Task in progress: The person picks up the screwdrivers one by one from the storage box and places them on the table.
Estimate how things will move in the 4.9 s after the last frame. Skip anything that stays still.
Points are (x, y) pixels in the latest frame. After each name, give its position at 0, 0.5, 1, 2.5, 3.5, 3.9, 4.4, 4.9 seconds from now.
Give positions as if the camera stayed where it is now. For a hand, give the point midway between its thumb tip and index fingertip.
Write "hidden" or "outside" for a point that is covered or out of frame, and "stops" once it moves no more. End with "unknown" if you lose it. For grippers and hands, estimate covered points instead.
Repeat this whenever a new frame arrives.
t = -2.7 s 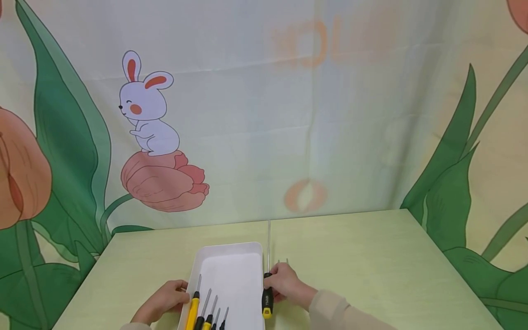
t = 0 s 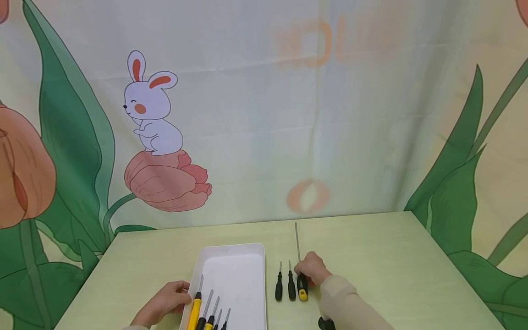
right hand: (291, 258) (291, 257) (292, 256) (274, 250) (245, 275) (234, 287) (226, 301) (223, 309)

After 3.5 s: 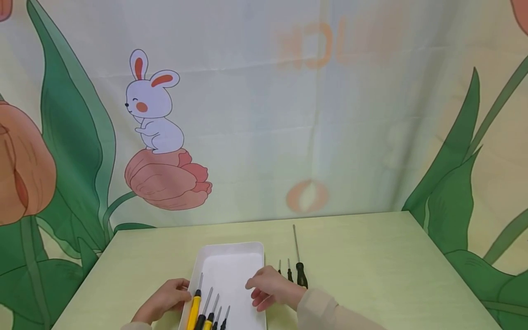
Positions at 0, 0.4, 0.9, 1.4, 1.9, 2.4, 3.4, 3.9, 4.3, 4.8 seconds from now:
right hand: (244, 273) (234, 285) (226, 298) (222, 307) (219, 314) (218, 315) unknown

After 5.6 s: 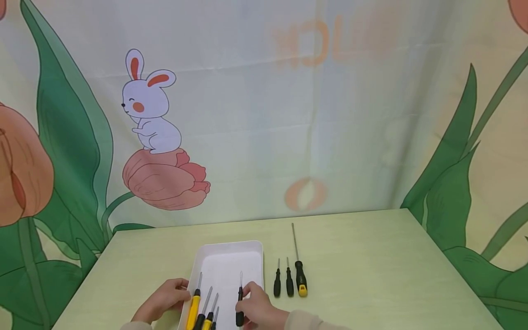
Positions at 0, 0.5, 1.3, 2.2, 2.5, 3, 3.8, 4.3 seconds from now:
small black screwdriver: (240, 298) (254, 282) (281, 264) (301, 257) (305, 260) (308, 264) (312, 274) (311, 275)
right hand: (236, 289) (248, 274) (273, 258) (290, 251) (293, 253) (297, 257) (300, 264) (300, 264)

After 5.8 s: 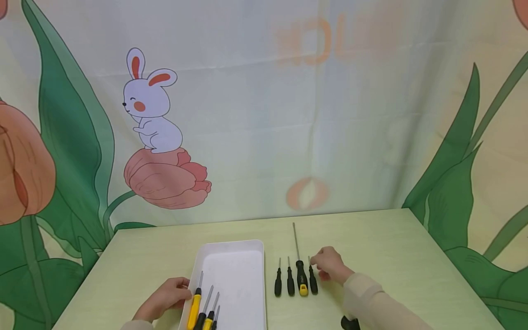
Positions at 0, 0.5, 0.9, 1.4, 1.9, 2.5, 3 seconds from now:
right hand: (303, 251) (288, 251) (273, 258) (256, 270) (240, 281) (228, 293) (220, 303)

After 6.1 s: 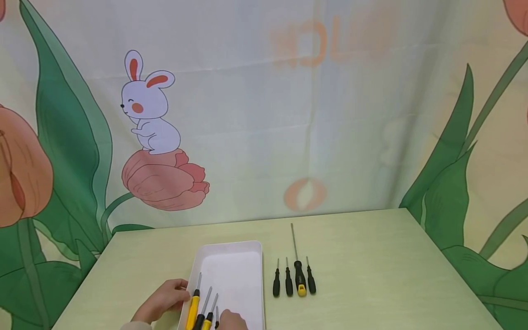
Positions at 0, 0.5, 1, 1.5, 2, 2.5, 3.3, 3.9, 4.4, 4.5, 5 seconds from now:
small black screwdriver: hidden hidden (218, 322) (220, 320) (230, 312) (233, 306) (248, 287) (268, 275) (285, 266) (288, 264) (303, 258)

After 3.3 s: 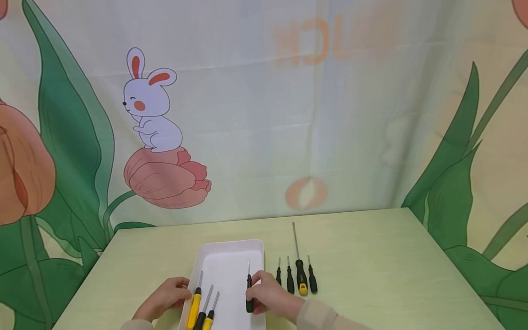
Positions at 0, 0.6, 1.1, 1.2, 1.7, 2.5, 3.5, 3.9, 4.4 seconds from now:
small black screwdriver: (249, 286) (269, 274) (287, 265) (290, 264) (305, 257) (319, 259) (321, 271) stops
right hand: (244, 278) (262, 266) (278, 258) (280, 257) (293, 250) (307, 252) (308, 262) stops

